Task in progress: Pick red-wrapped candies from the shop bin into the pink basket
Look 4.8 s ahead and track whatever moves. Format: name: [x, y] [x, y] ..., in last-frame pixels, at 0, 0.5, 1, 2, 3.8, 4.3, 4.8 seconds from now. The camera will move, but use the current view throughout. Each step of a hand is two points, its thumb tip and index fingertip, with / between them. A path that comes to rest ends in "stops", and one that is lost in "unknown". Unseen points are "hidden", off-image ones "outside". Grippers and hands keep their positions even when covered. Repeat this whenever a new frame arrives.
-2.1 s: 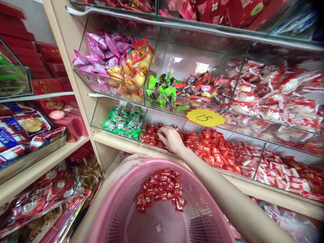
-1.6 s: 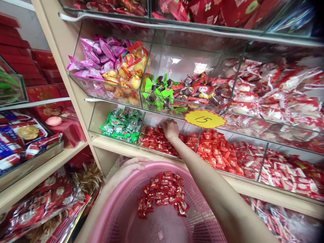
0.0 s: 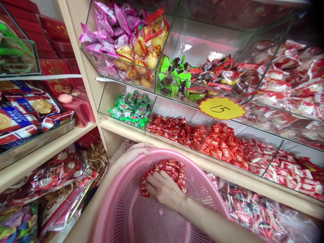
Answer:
pink plastic basket: [161, 200] [161, 198] [162, 190] [161, 198] hidden hidden [163, 198]
red-wrapped candy: hidden hidden [165, 118] [151, 162] hidden hidden hidden
right hand: [146, 187]/[151, 190] [145, 189]/[149, 188] [165, 120]/[164, 114] [153, 166]/[152, 161] [184, 119]/[181, 118] stops

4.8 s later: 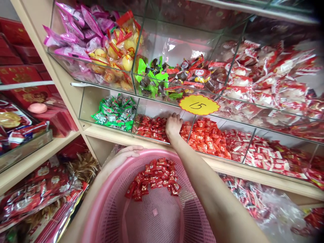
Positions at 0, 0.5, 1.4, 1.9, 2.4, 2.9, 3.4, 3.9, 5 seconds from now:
red-wrapped candy: hidden [168, 120] [140, 173] [141, 172] hidden hidden hidden hidden hidden
red-wrapped candy: hidden hidden hidden hidden hidden [165, 119] [150, 158] [146, 167] hidden
right hand: [171, 118]/[169, 118] [170, 119]/[168, 117] [141, 174]/[140, 174] [142, 172]/[142, 171] [167, 120]/[166, 119] [166, 120]/[165, 121] [155, 155]/[157, 158] [147, 167]/[150, 170] [170, 117]/[168, 117]

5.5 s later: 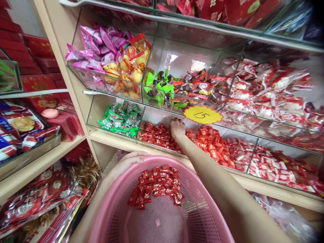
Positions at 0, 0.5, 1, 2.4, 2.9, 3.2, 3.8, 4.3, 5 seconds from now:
red-wrapped candy: hidden [170, 123] [155, 171] hidden hidden hidden hidden hidden hidden
red-wrapped candy: hidden hidden hidden hidden [163, 126] [163, 122] [162, 158] [158, 167] hidden
right hand: [175, 123]/[173, 123] [174, 123]/[172, 123] [159, 172]/[155, 171] [165, 125]/[161, 124] [166, 124]/[163, 124] [168, 120]/[165, 119] [168, 156]/[164, 158] [162, 168]/[158, 166] [164, 138]/[162, 137]

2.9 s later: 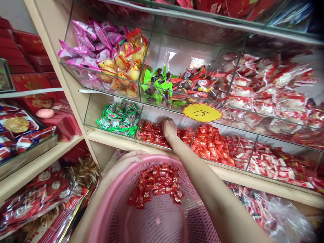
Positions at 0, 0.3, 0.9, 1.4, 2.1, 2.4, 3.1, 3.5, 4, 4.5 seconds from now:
red-wrapped candy: [162, 124] [162, 120] [161, 158] [157, 167] hidden hidden hidden hidden hidden hidden
red-wrapped candy: hidden hidden hidden hidden hidden hidden [170, 132] [164, 162] [161, 166] hidden
right hand: [164, 122]/[162, 122] [166, 118]/[164, 118] [167, 155]/[162, 157] [161, 167]/[157, 165] [163, 137]/[160, 136] [164, 132]/[163, 131] [168, 131]/[167, 133] [169, 161]/[169, 164] [164, 167]/[166, 169] [170, 128]/[168, 129]

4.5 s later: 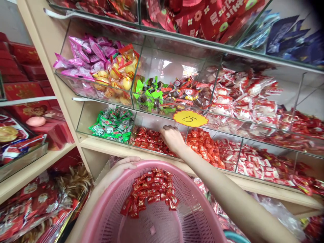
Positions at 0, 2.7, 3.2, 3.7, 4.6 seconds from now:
red-wrapped candy: hidden hidden hidden [160, 137] [136, 187]
right hand: [163, 134]/[161, 135] [167, 172]/[164, 173] [164, 142]/[161, 141] [160, 139]/[160, 138] [138, 187]/[133, 183]

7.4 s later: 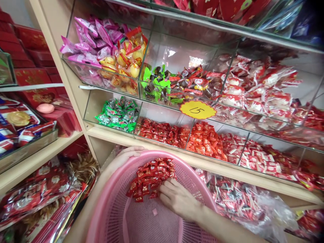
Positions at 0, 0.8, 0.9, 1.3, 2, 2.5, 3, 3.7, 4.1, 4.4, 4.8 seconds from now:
pink plastic basket: [155, 200] [155, 197] [155, 196] [156, 191] [154, 194] [155, 201] [154, 197] [153, 188] [152, 186] [152, 185] [154, 193]
red-wrapped candy: hidden hidden hidden hidden [152, 120] [162, 185] [158, 187] hidden hidden hidden hidden
right hand: [160, 197]/[165, 200] [167, 170]/[166, 170] [169, 153]/[169, 154] [153, 125]/[153, 121] [151, 122]/[149, 114] [164, 188]/[162, 186] [161, 185]/[161, 185] [151, 122]/[149, 119] [149, 122]/[149, 120] [149, 122]/[148, 120] [151, 118]/[149, 119]

